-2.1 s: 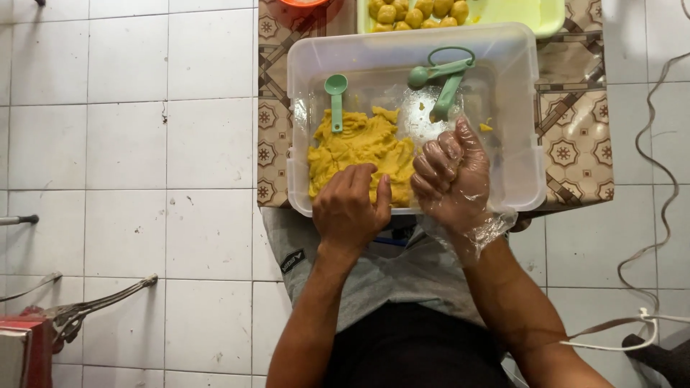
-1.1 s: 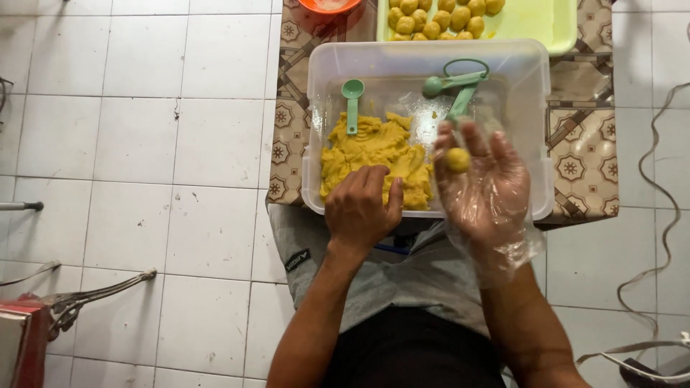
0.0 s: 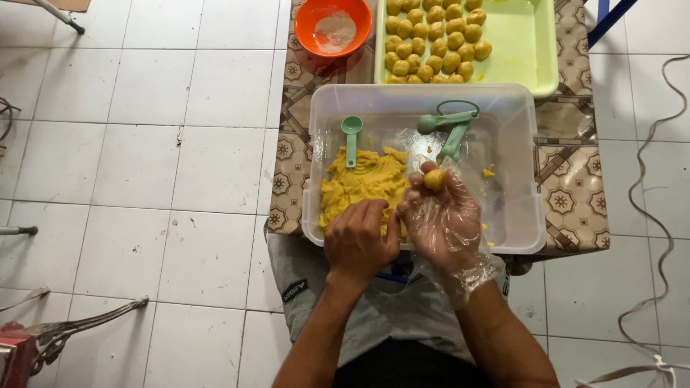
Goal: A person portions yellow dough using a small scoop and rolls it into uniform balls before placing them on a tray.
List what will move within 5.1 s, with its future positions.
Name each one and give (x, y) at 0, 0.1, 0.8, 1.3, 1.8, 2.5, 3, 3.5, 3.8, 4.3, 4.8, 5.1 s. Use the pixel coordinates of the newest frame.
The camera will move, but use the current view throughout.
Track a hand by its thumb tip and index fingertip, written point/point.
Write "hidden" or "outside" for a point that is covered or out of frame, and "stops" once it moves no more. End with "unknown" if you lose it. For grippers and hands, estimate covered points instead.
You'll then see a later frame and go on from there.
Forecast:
yellow dough ball: (434, 180) (432, 182) (421, 202) (420, 202) (442, 193) (461, 190) (477, 189) (443, 190) (452, 202) (451, 190) (448, 179) (441, 181)
right hand: (450, 173)/(426, 164) (458, 173)/(433, 161) (450, 179)/(418, 182) (446, 169)/(416, 177) (479, 154)/(462, 162) (462, 158)/(472, 193) (521, 157)/(496, 166) (487, 154)/(455, 156) (480, 168)/(465, 190) (460, 175)/(458, 163) (455, 176)/(445, 159) (432, 183)/(431, 164)

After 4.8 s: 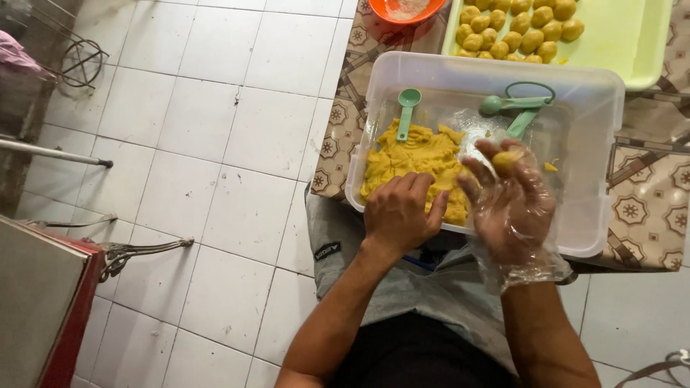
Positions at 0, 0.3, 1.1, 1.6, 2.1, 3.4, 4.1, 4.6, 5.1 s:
yellow dough ball: (506, 163) (496, 165) (488, 165) (478, 170) (471, 170) (480, 175) (478, 182) (489, 187) (504, 163)
right hand: (514, 160)/(506, 142) (487, 165)/(489, 146) (488, 173)/(477, 151) (476, 184)/(471, 154) (460, 189)/(469, 151) (473, 182)/(477, 160) (490, 174)/(483, 167) (519, 159)/(494, 163) (523, 147)/(515, 186)

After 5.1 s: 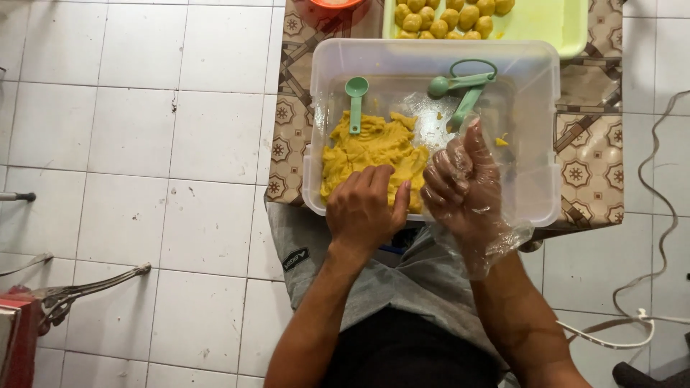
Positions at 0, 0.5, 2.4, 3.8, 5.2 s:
yellow dough ball: (457, 146) (468, 118) hidden (501, 28) (501, 28)
left hand: (407, 186)/(391, 173) (408, 186)/(390, 173) (406, 183)/(391, 172) (409, 185)/(392, 171) (440, 183)/(408, 155)
right hand: (473, 128)/(470, 169) (485, 113)/(454, 106) unknown

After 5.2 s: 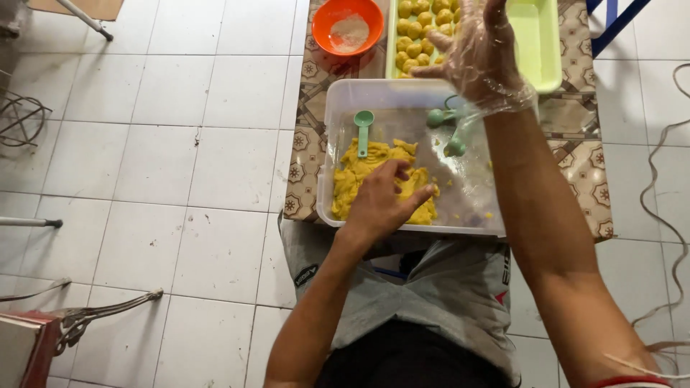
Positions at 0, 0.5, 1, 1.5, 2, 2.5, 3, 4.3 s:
small green measuring scoop: (363, 130) (363, 130) (363, 130) (361, 122) (365, 112) (372, 112) (378, 126) (385, 125)
small portion of yellow dough: hidden hidden hidden hidden hidden hidden (415, 145) (391, 119)
left hand: (436, 193)/(408, 171) (451, 148)/(444, 158) (394, 138)/(384, 147) (376, 151)/(360, 127) (360, 133)/(363, 108) (359, 129)/(370, 109) (371, 128)/(374, 120) (378, 125)/(378, 122)
right hand: (507, 3)/outside (511, 22)/outside (378, 110)/(390, 115) (410, 159)/(395, 144) (401, 167)/(392, 152) (407, 170)/(410, 143) (419, 154)/(416, 135) (399, 119)/(402, 105)

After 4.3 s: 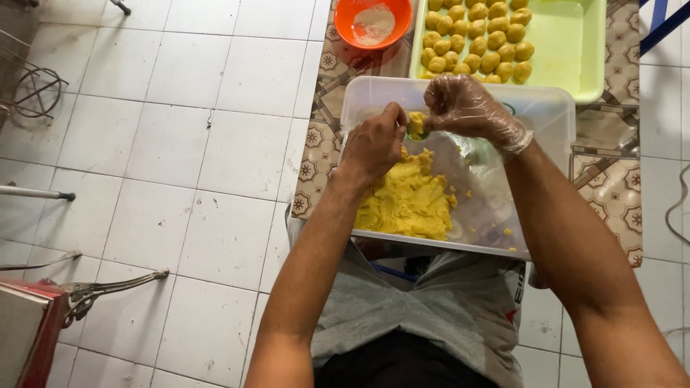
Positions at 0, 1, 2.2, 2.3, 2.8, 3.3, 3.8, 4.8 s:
left hand: (401, 129)/(402, 125) (399, 127)/(396, 116) (412, 133)/(395, 115) (412, 131)/(396, 113) (410, 125)/(394, 123) (411, 126)/(394, 128) stops
right hand: (425, 124)/(430, 110) (400, 137)/(406, 124) (411, 107)/(417, 124) (416, 102)/(421, 121) (414, 159)/(413, 156) (419, 175)/(416, 160) (427, 166)/(425, 154) (438, 153)/(440, 137)

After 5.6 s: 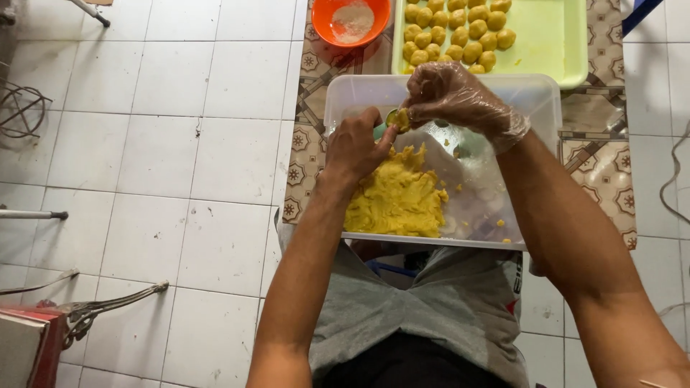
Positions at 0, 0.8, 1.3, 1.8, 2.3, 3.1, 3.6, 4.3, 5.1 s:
small green measuring scoop: (387, 126) (386, 129) (384, 130) (386, 127) (372, 121) (375, 114) (378, 110) (359, 107) (375, 109)
small portion of yellow dough: (399, 120) (397, 125) (395, 123) (394, 126) hidden hidden (386, 105) (386, 102) (387, 98)
left hand: (395, 128)/(377, 131) (398, 123)/(375, 135) (396, 124)/(376, 136) (388, 119)/(379, 138) (371, 115)/(375, 131) (375, 116)/(377, 128) (380, 114)/(375, 128) (368, 108)/(371, 115) (383, 113)/(383, 122)
right hand: (406, 114)/(413, 99) (403, 115)/(401, 105) (390, 135)/(391, 119) (391, 125)/(390, 113) (386, 131)/(381, 121) (388, 116)/(383, 115) (393, 113)/(384, 93) (376, 131)/(369, 80) (390, 98)/(390, 91)

